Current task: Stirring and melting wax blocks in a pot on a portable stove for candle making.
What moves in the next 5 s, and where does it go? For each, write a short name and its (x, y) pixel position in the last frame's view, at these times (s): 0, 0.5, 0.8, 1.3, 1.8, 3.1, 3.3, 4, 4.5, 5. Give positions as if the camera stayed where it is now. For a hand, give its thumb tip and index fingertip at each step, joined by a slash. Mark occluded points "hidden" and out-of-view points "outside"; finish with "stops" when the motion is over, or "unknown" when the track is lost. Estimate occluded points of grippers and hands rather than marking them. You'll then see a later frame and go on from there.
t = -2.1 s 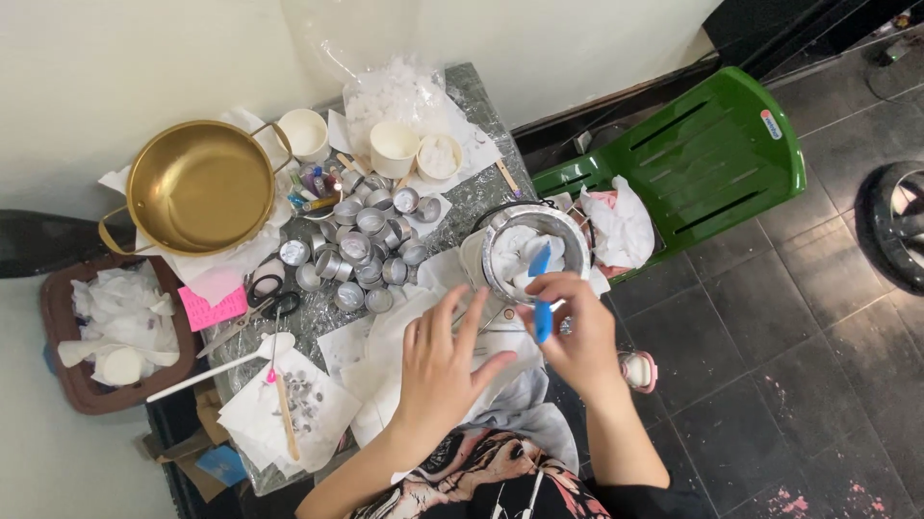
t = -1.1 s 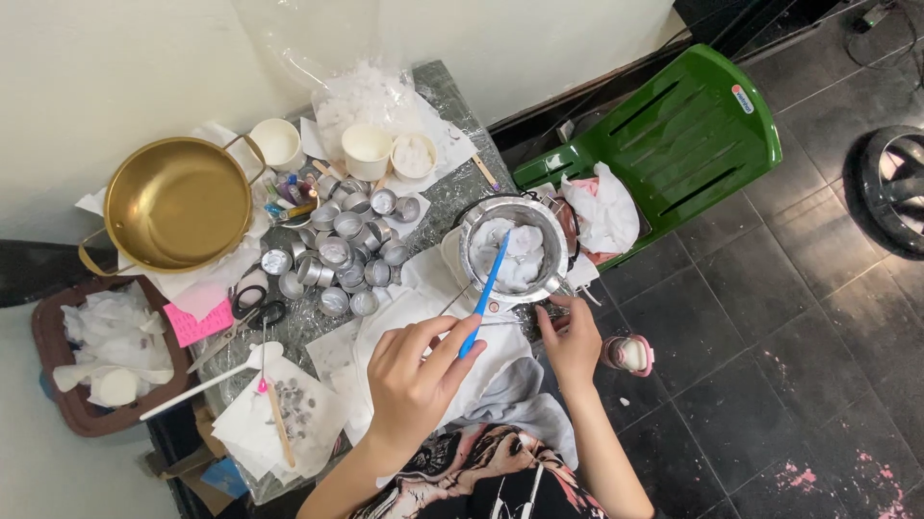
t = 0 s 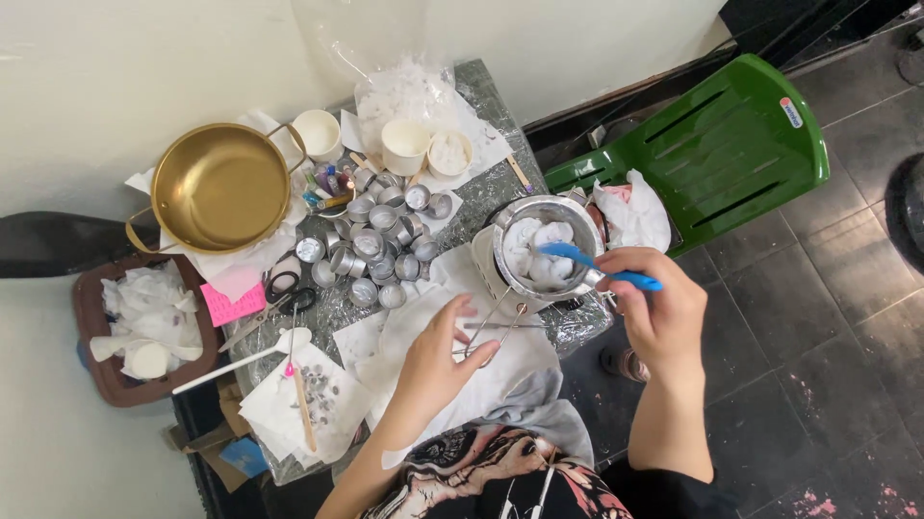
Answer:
blue silicone spatula: (599, 267) (593, 296) (641, 275) (603, 284) (564, 282) (582, 271) (587, 290) (647, 283) (575, 281) (596, 264)
left hand: (496, 347)/(466, 295) (485, 334)/(498, 336) (505, 358)/(487, 304) stops
right hand: (614, 272)/(612, 262) (624, 299)/(615, 299) (692, 290)/(673, 275) (659, 312)/(634, 287) (608, 292)/(591, 292) (600, 292)/(606, 281) (620, 322)/(618, 305) (705, 287)/(692, 289) (614, 286)/(606, 292) (642, 263)/(636, 267)

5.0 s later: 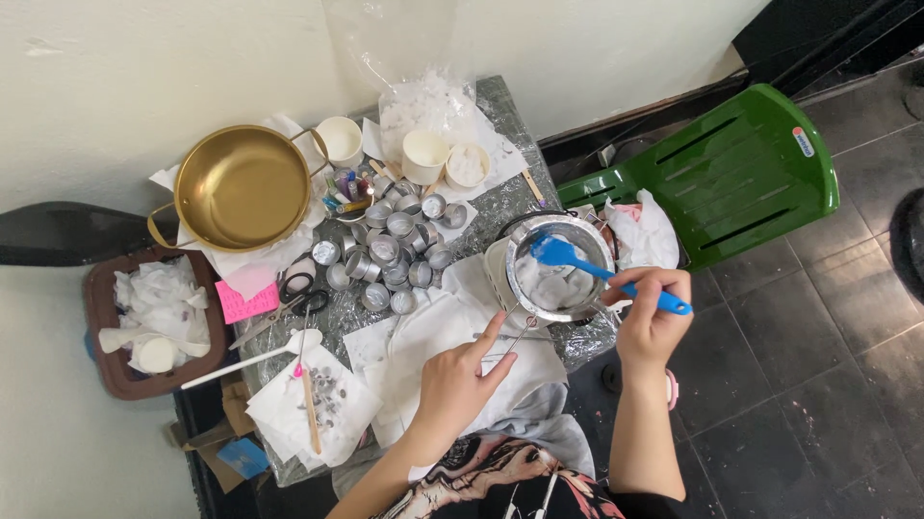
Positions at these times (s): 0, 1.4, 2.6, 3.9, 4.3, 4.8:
blue silicone spatula: (608, 277) (577, 268) (603, 285) (603, 280) (596, 287) (572, 292)
left hand: (512, 358)/(503, 312) (513, 358)/(503, 312) (515, 357)/(506, 313) (554, 403)/(553, 374) (537, 351)/(531, 346) (541, 373)/(538, 356)
right hand: (655, 277)/(648, 282) (598, 252)/(592, 262) (647, 267)/(632, 279) (682, 292)/(652, 286) (666, 305)/(638, 296) (609, 338)/(601, 322)

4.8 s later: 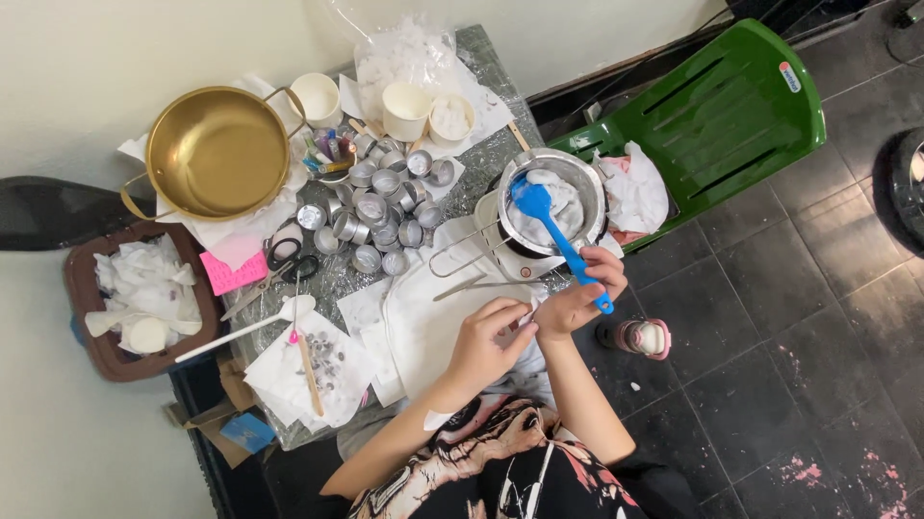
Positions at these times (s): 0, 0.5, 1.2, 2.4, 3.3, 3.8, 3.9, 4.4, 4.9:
blue silicone spatula: (562, 242) (564, 240) (574, 238) (577, 244) (637, 263) (641, 256) (620, 248) (605, 252) (568, 247)
left hand: (533, 325)/(529, 309) (535, 326)/(530, 311) (509, 319)/(500, 292) (534, 262)/(530, 257) (525, 222)/(520, 211) (490, 287)/(466, 241) (491, 293)/(475, 252) (512, 312)/(496, 267) (525, 318)/(509, 272)
right hand: (600, 286)/(591, 271) (607, 286)/(595, 272) (642, 277)/(618, 267) (647, 282)/(623, 268) (659, 271)/(680, 275) (677, 267)/(692, 256) (656, 259)/(670, 248) (621, 248)/(639, 249) (589, 242)/(590, 249)

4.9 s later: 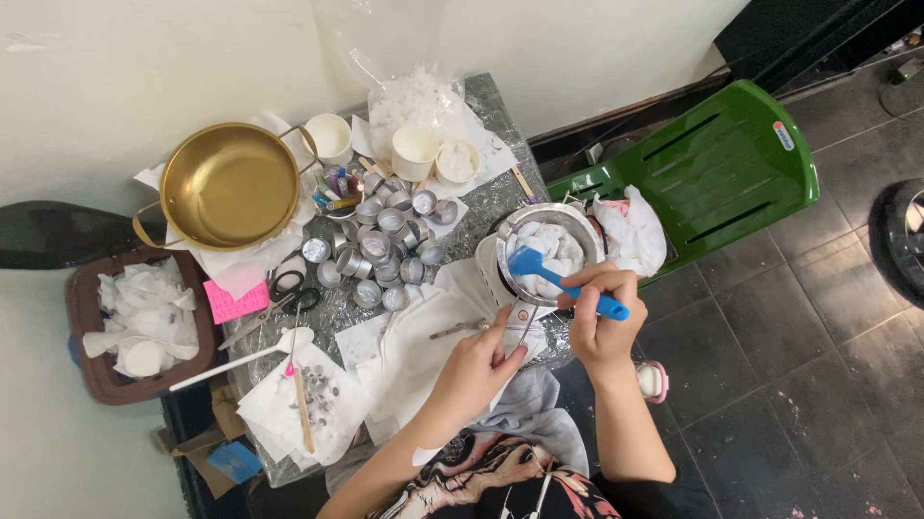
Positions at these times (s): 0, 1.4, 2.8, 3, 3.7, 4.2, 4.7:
blue silicone spatula: (567, 285) (587, 218) (598, 251) (593, 261) (606, 279) (591, 289) (634, 271)
left hand: (524, 353)/(509, 307) (535, 353)/(521, 334) (533, 343)/(518, 329) (535, 342)/(518, 329) (539, 340)/(521, 326) (539, 336)/(523, 325) (529, 346)/(510, 332)
right hand: (587, 281)/(589, 289) (590, 179)/(596, 186) (584, 266)/(597, 253) (570, 270)/(593, 265) (586, 267)/(606, 278) (562, 274)/(600, 279) (657, 251)/(660, 248)

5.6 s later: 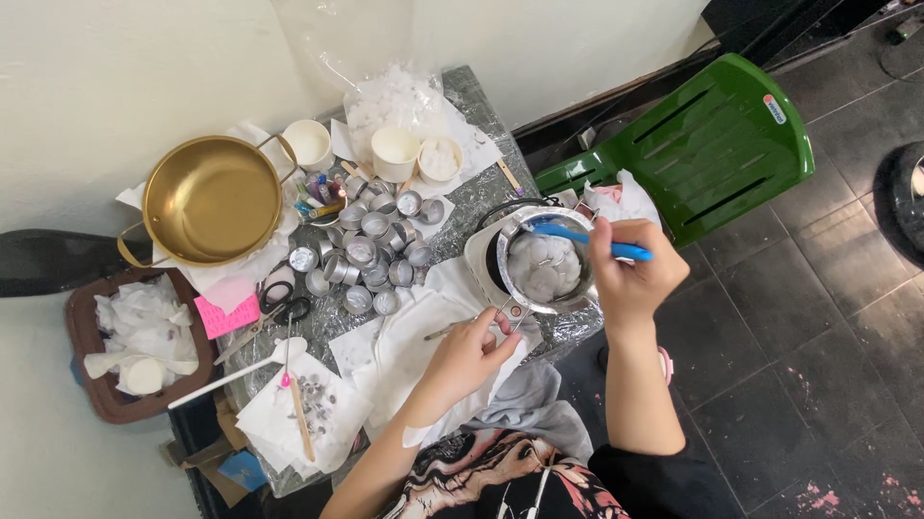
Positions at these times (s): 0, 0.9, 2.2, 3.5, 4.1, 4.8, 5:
blue silicone spatula: (586, 239) (597, 256) (643, 281) (581, 284) (661, 288) (668, 306) (659, 304)
right hand: (603, 215)/(611, 234) (619, 233)/(621, 250) (695, 277)/(674, 279) (615, 268)/(606, 273) (733, 328)/(726, 299) (745, 334)/(730, 308) (739, 333)/(722, 308)

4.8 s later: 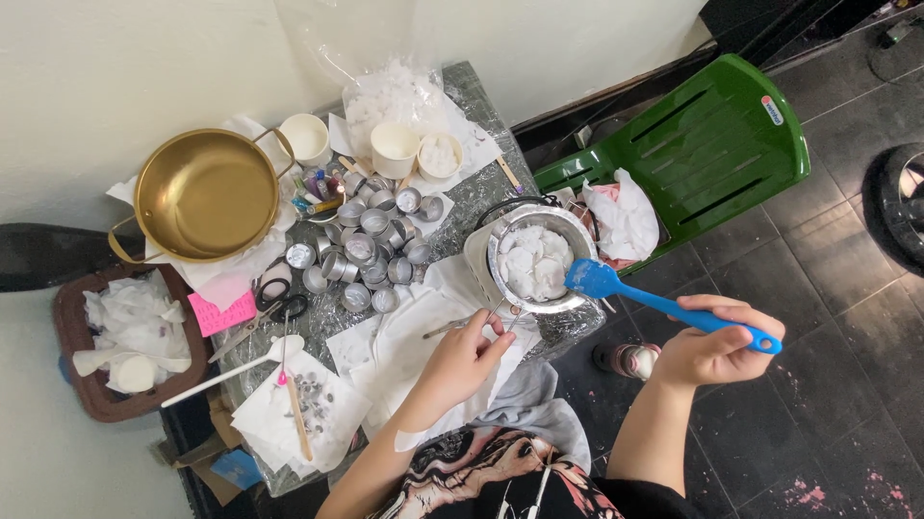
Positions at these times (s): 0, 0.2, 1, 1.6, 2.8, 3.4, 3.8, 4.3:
blue silicone spatula: (670, 307) (661, 305) (639, 298) (579, 278) (586, 255) (648, 282) (621, 293) (615, 283)
left hand: (510, 339)/(496, 335) (509, 339)/(494, 334) (508, 341)/(481, 305) stops
right hand: (747, 336)/(732, 310) (741, 336)/(723, 310) (686, 288)/(686, 288) (628, 264)/(611, 270) (624, 253)/(621, 254) (710, 284)/(697, 282) (669, 287)/(661, 288) (657, 284)/(658, 278)

